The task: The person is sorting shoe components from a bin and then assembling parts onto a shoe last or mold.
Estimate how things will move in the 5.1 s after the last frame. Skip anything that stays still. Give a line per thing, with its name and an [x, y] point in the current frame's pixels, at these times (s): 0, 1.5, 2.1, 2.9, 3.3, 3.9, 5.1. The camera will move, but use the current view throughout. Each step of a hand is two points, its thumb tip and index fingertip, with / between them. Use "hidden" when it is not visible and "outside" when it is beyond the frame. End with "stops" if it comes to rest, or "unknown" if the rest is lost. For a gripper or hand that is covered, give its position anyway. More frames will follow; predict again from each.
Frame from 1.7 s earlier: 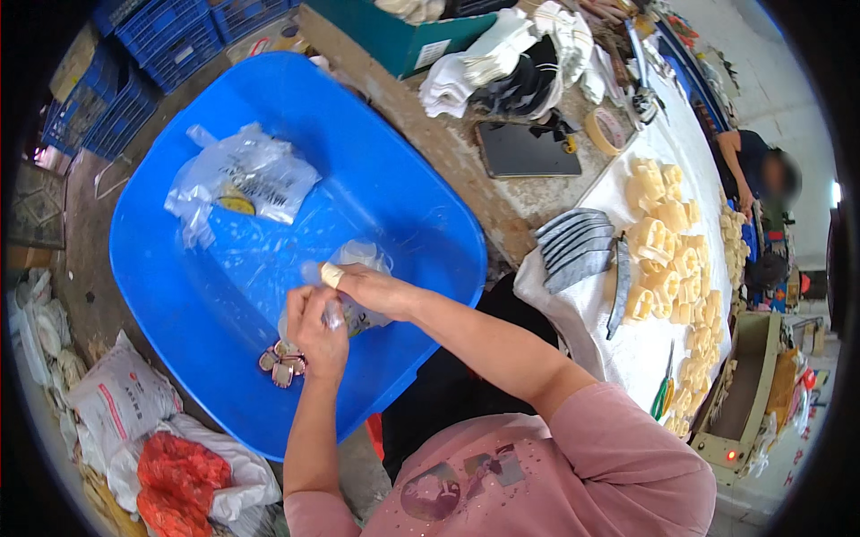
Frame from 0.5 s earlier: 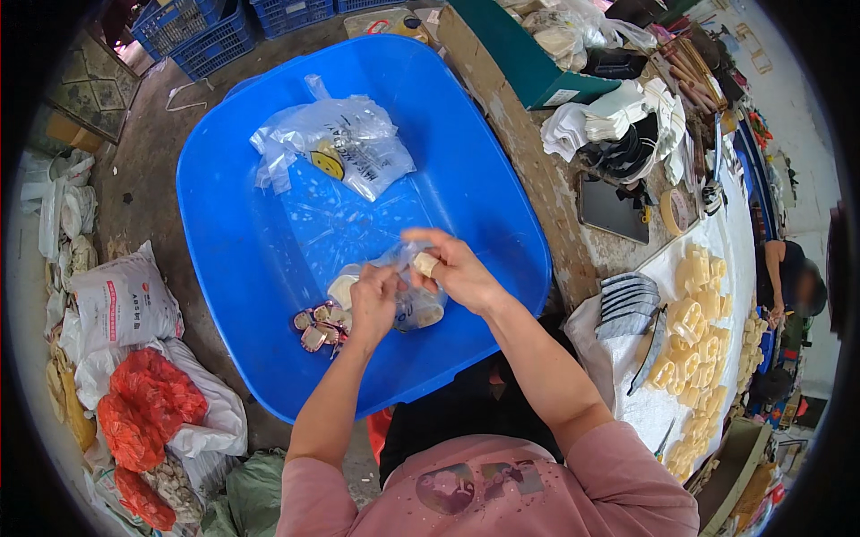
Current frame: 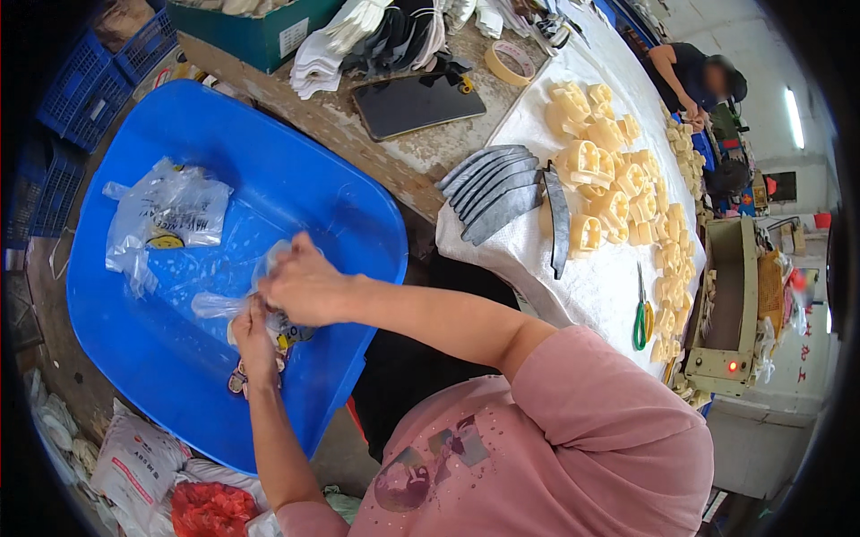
clear plastic bag of heel blocks: [275, 295] [186, 259] [168, 204] [201, 197] [201, 197] hidden hidden
stack of white curved wrap strips: hidden hidden hidden hidden hidden [671, 369] [606, 300]
left hand: [259, 302]/[270, 307] [134, 254]/[137, 266] [126, 203]/[122, 211] [160, 149]/[158, 113] [671, 526]/[698, 489] [649, 396]/[659, 388] [614, 295]/[610, 272]
right hand: [291, 302]/[276, 294] [375, 362]/[346, 337] [371, 363]/[341, 333] [354, 370]/[342, 341] [442, 354]/[439, 328] [662, 384]/[664, 384] [640, 349]/[653, 337]

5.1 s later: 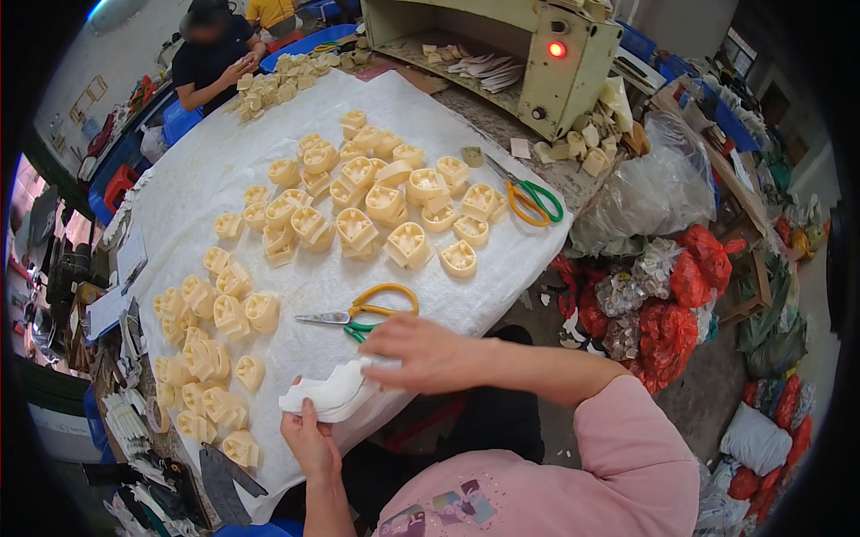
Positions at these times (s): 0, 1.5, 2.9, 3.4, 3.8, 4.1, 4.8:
stack of white curved wrap strips: [327, 392] [363, 471] hidden hidden hidden hidden hidden
bunch of beige heel blocks: [441, 55] [443, 51] [437, 52] [469, 57] [461, 57] [453, 57] [450, 56]
left hand: [312, 398]/[299, 377] [331, 447]/[308, 438] [318, 448]/[300, 440] [318, 448]/[299, 441] [317, 449]/[298, 440] [318, 450]/[298, 442] [319, 456]/[299, 448]
right hand: [389, 376]/[364, 369] [449, 59]/[453, 54] [432, 49]/[437, 48] [470, 46]/[476, 49] [459, 59]/[465, 53] [452, 65]/[454, 50] [448, 69]/[453, 49]

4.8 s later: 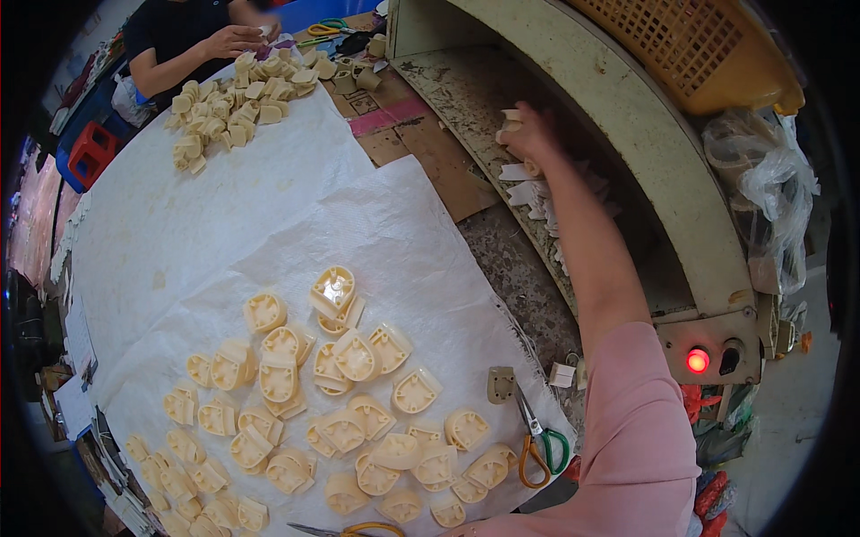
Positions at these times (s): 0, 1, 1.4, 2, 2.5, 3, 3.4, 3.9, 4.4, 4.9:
small bundle of white curved strips: hidden hidden hidden hidden [521, 311] [532, 177] [544, 192] [544, 192] hidden hidden
bunch of beige heel blocks: [517, 138] [530, 157] [552, 147] [569, 190] [620, 321] [641, 386] [613, 396] [570, 477] outside [300, 520]
small beige heel block: hidden hidden hidden hidden hidden hidden hidden [532, 477] outside outside
left hand: outside outside outside outside [538, 314]/[531, 267] [494, 176]/[501, 161] [486, 176]/[478, 154] [514, 476]/[539, 431] outside/[282, 527] [301, 526]/[285, 509]
right hand: [501, 138]/[517, 103] [519, 150]/[527, 131] [544, 134]/[558, 122] [551, 191]/[559, 159] [568, 337]/[593, 282] [609, 423]/[629, 357] [595, 414]/[605, 367] [569, 455]/[557, 416] outside/[334, 511] [306, 497]/[282, 466]

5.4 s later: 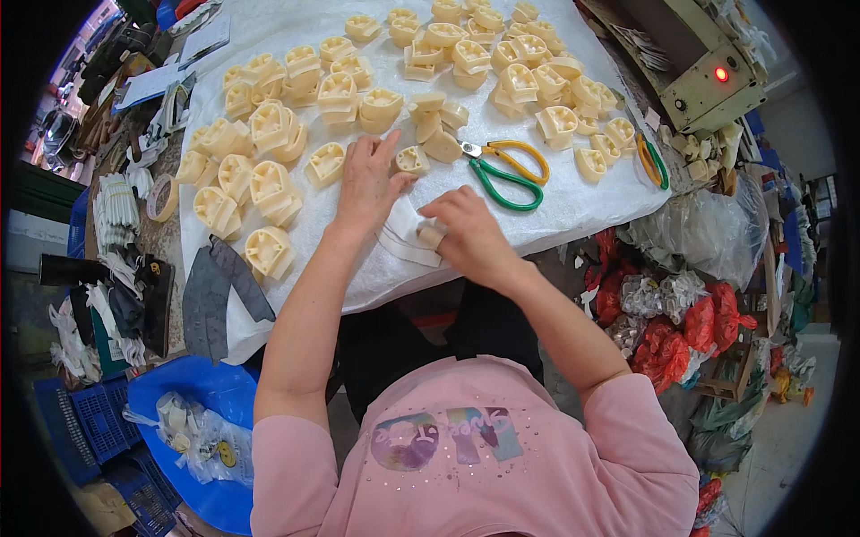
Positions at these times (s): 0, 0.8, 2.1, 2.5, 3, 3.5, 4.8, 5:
small beige heel block: hidden hidden hidden hidden [471, 183] [498, 209] [417, 259] [413, 259]
metallic pink strip with white backing: hidden hidden [480, 162] [388, 242] [380, 235] [380, 240] [386, 267] [385, 261]
left hand: [402, 176]/[397, 135] [378, 278]/[380, 260] [405, 268]/[403, 246] [363, 230]/[391, 212] [370, 240]/[388, 214] [363, 242]/[385, 224] [380, 267]/[394, 231] [370, 261]/[380, 248]
right hand: [435, 236]/[426, 218] [429, 237]/[423, 233] [486, 184]/[482, 173] [455, 188]/[453, 163] [490, 190]/[474, 173] [503, 221]/[499, 184] [426, 268]/[427, 247] [434, 272]/[423, 257]

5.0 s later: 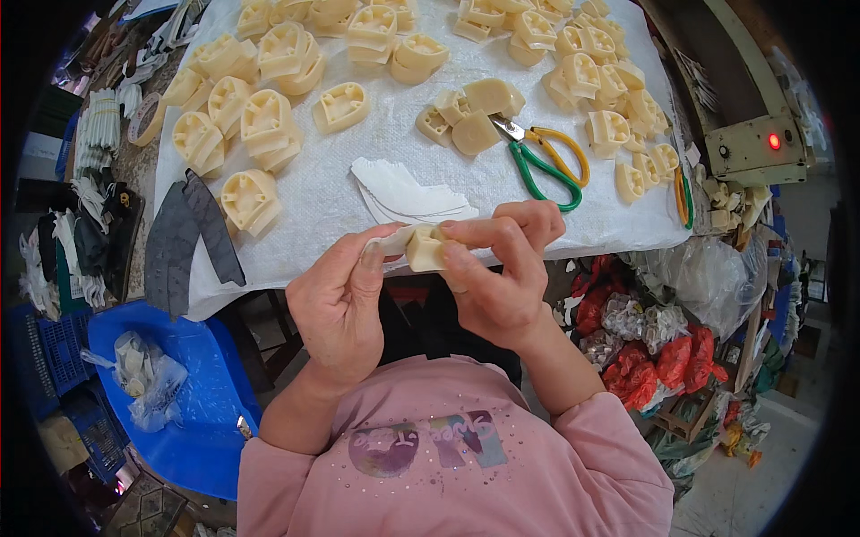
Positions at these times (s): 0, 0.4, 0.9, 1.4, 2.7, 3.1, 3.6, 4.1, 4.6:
small beige heel block: [427, 248] [426, 249] [432, 251] [432, 286] [428, 272] [437, 301] [429, 267] [448, 272] [455, 266]
metallic pink strip with white backing: [392, 243] [407, 251] [405, 263] [424, 280] [431, 282] [451, 312] [446, 266] [439, 269] [433, 273]
left hand: [375, 242]/[389, 226] [401, 252]/[410, 243] [404, 268]/[408, 233] [443, 279]/[425, 272] [417, 286]/[424, 278] [430, 304]/[428, 313] [415, 263]/[407, 250] [447, 278]/[435, 266] [439, 310]/[440, 271]
right hand: [446, 266]/[443, 251] [451, 275]/[448, 270] [445, 265]/[442, 256] [442, 300]/[438, 289] [453, 276]/[437, 245] [449, 308]/[425, 246] [458, 253]/[450, 216] [445, 261]/[456, 250] [458, 287]/[467, 203]

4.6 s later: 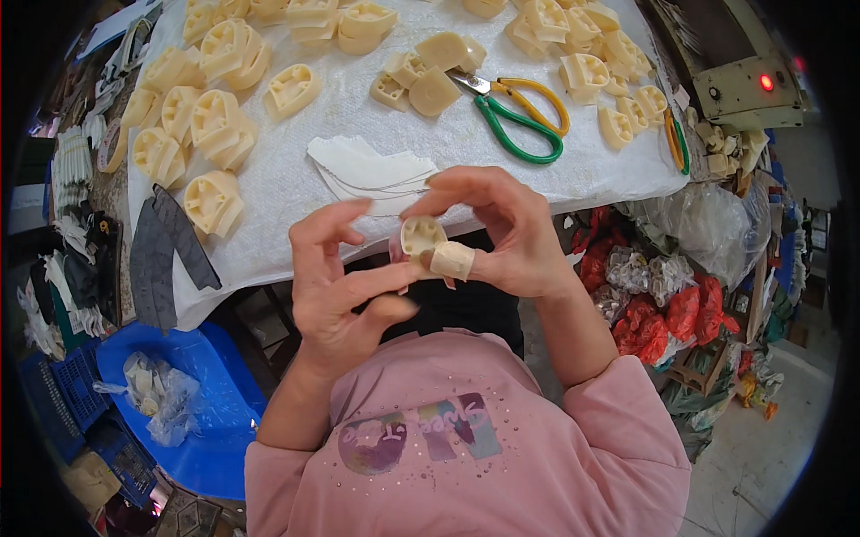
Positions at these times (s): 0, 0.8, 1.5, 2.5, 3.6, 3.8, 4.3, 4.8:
small beige heel block: [422, 238] [414, 289] [391, 251] [383, 232] [407, 258] [402, 248] [401, 246] [399, 262]
metallic pink strip with white backing: [399, 248] [423, 305] [383, 233] [394, 237] [417, 230] [416, 257] [416, 255] [413, 279]
left hand: [410, 288]/[405, 245] [368, 271]/[382, 193] [378, 240]/[370, 181] [421, 268]/[370, 187] [417, 256]/[393, 228] [412, 245]/[391, 223] [408, 240]/[386, 219] [416, 251]/[388, 237]
right hand: [430, 260]/[427, 167] [382, 252]/[372, 252] [403, 243]/[368, 212] [416, 226]/[406, 210] [430, 219]/[405, 225] [419, 215]/[398, 215] [424, 212]/[397, 205] [407, 232]/[389, 216]

